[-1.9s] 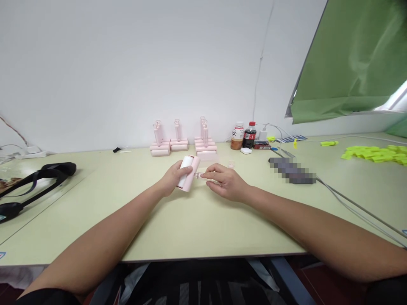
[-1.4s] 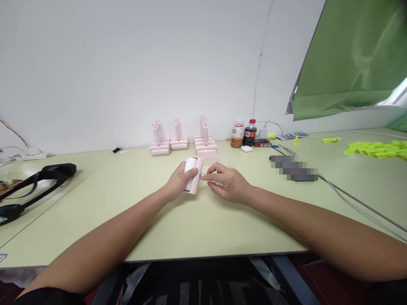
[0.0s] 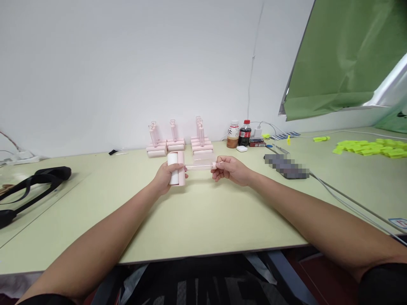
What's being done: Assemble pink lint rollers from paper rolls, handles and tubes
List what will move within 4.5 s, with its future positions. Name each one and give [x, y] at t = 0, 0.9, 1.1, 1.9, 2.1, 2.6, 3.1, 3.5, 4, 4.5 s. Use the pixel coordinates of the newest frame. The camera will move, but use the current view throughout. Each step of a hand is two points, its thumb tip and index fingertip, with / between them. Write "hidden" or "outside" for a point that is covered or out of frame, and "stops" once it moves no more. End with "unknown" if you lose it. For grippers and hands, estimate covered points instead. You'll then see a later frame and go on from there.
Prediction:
pink lint roller with clear handle: [181, 168] [187, 172] [186, 172] [231, 148] [209, 154] [202, 153] [198, 164] [188, 167] [184, 172] [184, 175]
clear plastic roller cover: [203, 159] [203, 159] [203, 159] [203, 159] [184, 166] [177, 172] [169, 180] [169, 170] [171, 173] [174, 176]
pink handle cap with heart loop: [215, 165] [221, 170] [221, 168] [227, 162] [229, 161] [233, 158] [232, 158] [223, 170] [216, 177] [219, 171]
left hand: [184, 165]/[182, 164] [190, 167]/[188, 167] [191, 168]/[188, 168] [189, 169]/[183, 164] [182, 162]/[174, 157] [148, 162]/[135, 157] [178, 184]/[175, 173] [167, 150]/[182, 166] [170, 151]/[187, 167] [169, 153]/[192, 173]
right hand: [215, 164]/[220, 168] [220, 153]/[213, 169] [219, 154]/[215, 168] [231, 148]/[233, 149] [226, 151]/[224, 153] [222, 154]/[217, 155] [221, 155]/[215, 158] [218, 169]/[209, 168] [213, 178]/[203, 176] [215, 170]/[205, 172]

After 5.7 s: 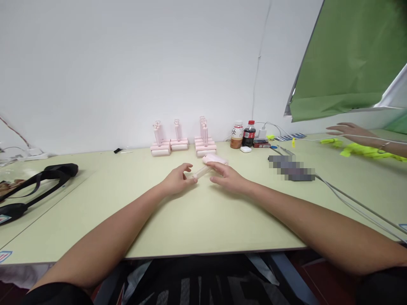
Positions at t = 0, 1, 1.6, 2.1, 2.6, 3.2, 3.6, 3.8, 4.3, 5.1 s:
pink lint roller with clear handle: [211, 163] [195, 161] [194, 156] [190, 150] [188, 135] stops
pink handle cap with heart loop: [188, 176] hidden [192, 134] [189, 133] [188, 124] stops
pink lint roller frame with clear handle: [179, 140] [179, 140] [179, 140] [180, 138] [165, 100] [176, 150] [200, 162] [204, 164] stops
pink lint roller with clear handle: [179, 146] [179, 146] [179, 146] [179, 143] [163, 111] [174, 159] [189, 172] [176, 167] [167, 162] [167, 161]
left hand: [198, 179]/[193, 168] [195, 133]/[190, 137] unknown
right hand: [210, 178]/[204, 164] [210, 176]/[208, 162] [201, 175]/[192, 171] [193, 169]/[187, 167] [190, 151]/[188, 153] [194, 148]/[187, 144] [198, 167]/[197, 167] [207, 165]/[202, 163] [211, 161]/[210, 154] [209, 166]/[209, 164]

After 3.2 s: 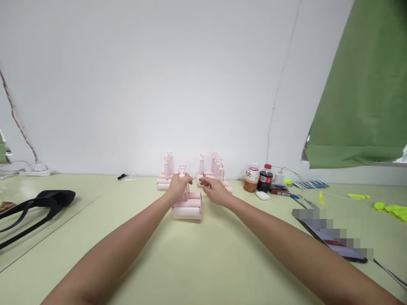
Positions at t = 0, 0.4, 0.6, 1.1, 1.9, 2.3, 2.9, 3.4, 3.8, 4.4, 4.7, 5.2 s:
pink lint roller frame with clear handle: [191, 196] [217, 217] [220, 215] [220, 208] [221, 217] [219, 211] [191, 203] [201, 211] [222, 223] [221, 252] [218, 257] [218, 250]
pink lint roller with clear handle: [187, 207] [206, 235] [190, 222] [177, 208] [181, 215] stops
clear plastic roller cover: hidden hidden [221, 225] [219, 218] [224, 229] [235, 230] [232, 209] [227, 214] [231, 220] [244, 239] stops
white paper roll: hidden hidden hidden hidden hidden [222, 213] [196, 200] [207, 206] [229, 215] [225, 249] [222, 255] hidden
left hand: [190, 178]/[190, 182] [210, 197]/[208, 202] [197, 189]/[196, 189] [186, 182]/[180, 174] [216, 219]/[212, 201] [214, 205]/[213, 206] [186, 196]/[186, 195] [196, 202]/[195, 202] [223, 228]/[212, 246] [221, 254]/[217, 242] [217, 249]/[208, 246] [221, 242]/[211, 246]
right hand: [205, 187]/[197, 180] [210, 214]/[208, 213] [221, 212]/[214, 208] [224, 205]/[223, 196] [223, 214]/[222, 210] [220, 221]/[212, 201] [232, 215]/[228, 196] [229, 210]/[223, 196] [220, 226]/[219, 212] [218, 264]/[214, 249] [216, 263]/[213, 255] [216, 261]/[213, 251]

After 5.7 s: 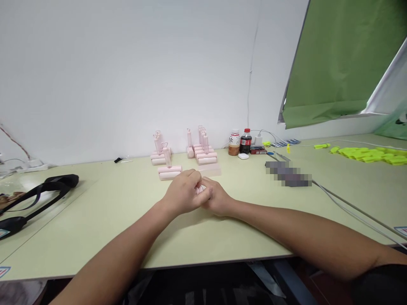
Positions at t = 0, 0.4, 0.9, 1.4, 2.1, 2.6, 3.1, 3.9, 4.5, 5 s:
pink lint roller frame with clear handle: [200, 188] [203, 191] [205, 192] [201, 202] [182, 199] stops
round pink roll end cap: hidden hidden [208, 172] [212, 162] [195, 178] [192, 177] [188, 174] stops
round pink roll end cap: hidden hidden hidden hidden hidden hidden hidden [215, 184] [216, 189] [214, 197]
left hand: [205, 189]/[195, 189] [208, 190]/[196, 193] [208, 190]/[201, 187] [205, 205]/[193, 206] [199, 186]/[196, 179] [196, 180]/[191, 176] [192, 174]/[185, 172] [190, 169]/[181, 169] [190, 168]/[188, 166] [195, 179]/[199, 172]
right hand: [201, 199]/[197, 193] [202, 203]/[196, 196] [200, 194]/[201, 186] [206, 183]/[209, 173] [205, 196]/[197, 181] [211, 177]/[202, 173] [216, 179]/[203, 172] [223, 187]/[209, 173] [212, 183]/[207, 177] [207, 192]/[197, 185]

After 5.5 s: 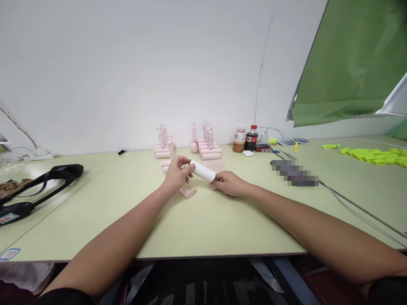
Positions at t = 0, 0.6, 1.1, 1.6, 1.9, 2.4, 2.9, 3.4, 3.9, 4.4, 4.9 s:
pink lint roller frame with clear handle: [186, 192] [186, 192] [186, 192] [186, 192] [186, 192] [186, 192] [186, 192] [186, 192] [205, 177] [215, 188] [213, 205]
white paper roll: [203, 171] [209, 167] [236, 160] [232, 161] stops
round pink roll end cap: [191, 169] [212, 180] stops
round pink roll end cap: [222, 188] [227, 182] [227, 182] [227, 182] [227, 182] [227, 182] [225, 177] [223, 175] stops
left hand: [196, 163]/[188, 162] [198, 161]/[193, 164] [230, 208]/[227, 193] [233, 183]/[224, 177] [209, 168]/[213, 161] [206, 168]/[214, 161] [211, 174]/[214, 162] [188, 177]/[190, 177] [199, 185]/[194, 183] [211, 193]/[212, 189] [204, 208]/[201, 201]
right hand: [211, 187]/[213, 190] [212, 174]/[211, 160] [231, 154]/[237, 146] [228, 165]/[231, 155] [228, 167]/[229, 155] [228, 167]/[228, 158] [224, 177]/[224, 177] [219, 175]/[218, 176] [211, 175]/[209, 179] [211, 186]/[214, 200] [210, 208]/[224, 210]

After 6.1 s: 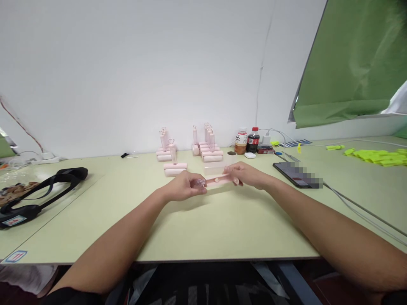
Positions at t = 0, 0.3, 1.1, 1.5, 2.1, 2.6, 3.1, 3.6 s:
pink lint roller frame with clear handle: [217, 180] [211, 165] [217, 179] [217, 178] [217, 177] [218, 177] [217, 175] [210, 177]
left hand: [207, 191]/[203, 191] [201, 178]/[198, 180] [207, 187]/[202, 189] [205, 187]/[206, 186] [207, 188]/[205, 187] [205, 189]/[211, 181] [204, 188]/[209, 177] [204, 187]/[204, 179]
right hand: [223, 171]/[230, 182] [218, 187]/[213, 179] [211, 204]/[214, 193] [211, 203]/[215, 191] [212, 200]/[215, 191] [209, 198]/[213, 188] [210, 197]/[213, 184] [207, 189]/[207, 179]

